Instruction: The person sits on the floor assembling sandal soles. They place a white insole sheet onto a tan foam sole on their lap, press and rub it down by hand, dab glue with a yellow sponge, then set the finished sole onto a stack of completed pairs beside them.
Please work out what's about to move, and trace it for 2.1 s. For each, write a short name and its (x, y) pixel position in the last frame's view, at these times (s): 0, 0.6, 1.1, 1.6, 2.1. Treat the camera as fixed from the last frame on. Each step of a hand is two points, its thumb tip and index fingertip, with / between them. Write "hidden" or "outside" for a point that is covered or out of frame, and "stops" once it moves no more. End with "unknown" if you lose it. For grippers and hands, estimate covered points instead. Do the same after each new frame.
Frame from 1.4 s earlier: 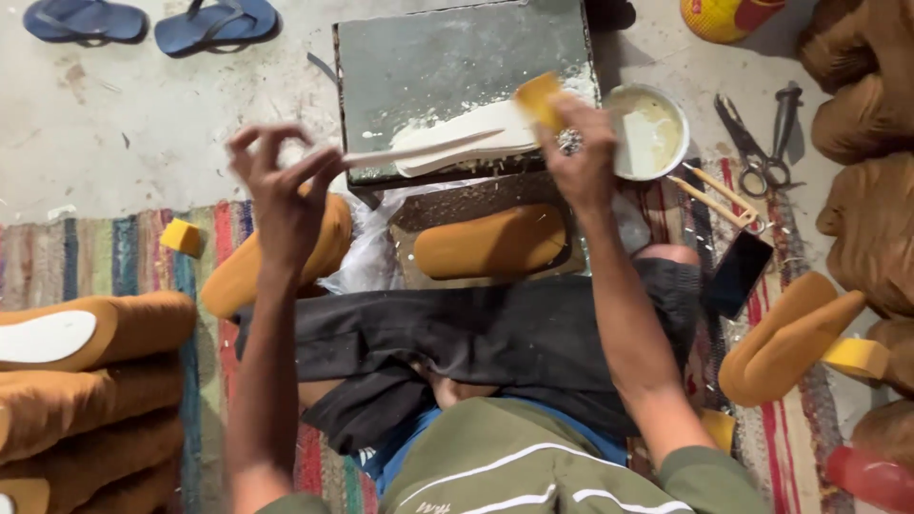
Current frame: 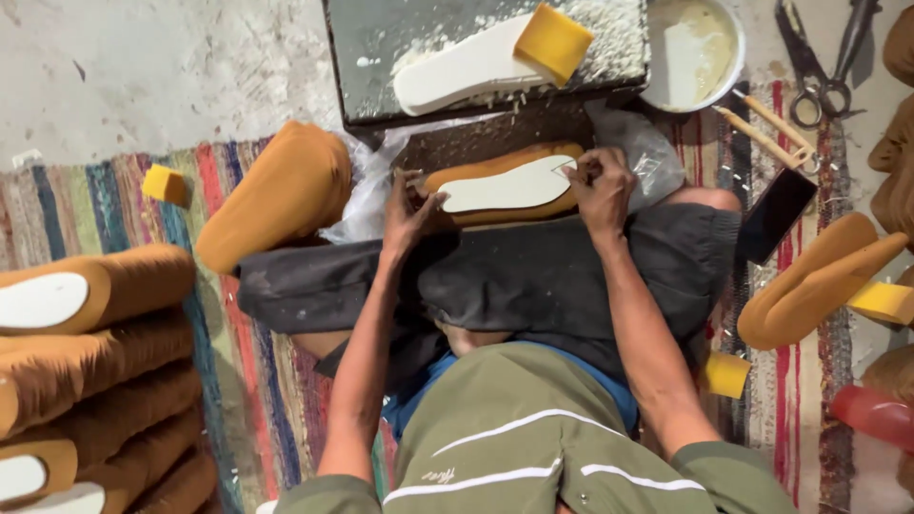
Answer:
tan foam sole: (266, 197) (266, 197) (266, 197) (274, 180) (471, 276)
left hand: (439, 193)/(420, 172) (450, 200)/(431, 184) (464, 220)/(479, 182) (280, 176)/(275, 167) (459, 297)/(468, 271)
right hand: (567, 168)/(579, 160) (560, 230)/(523, 189) (559, 230)/(524, 195) (684, 200)/(671, 187) (535, 270)/(538, 254)

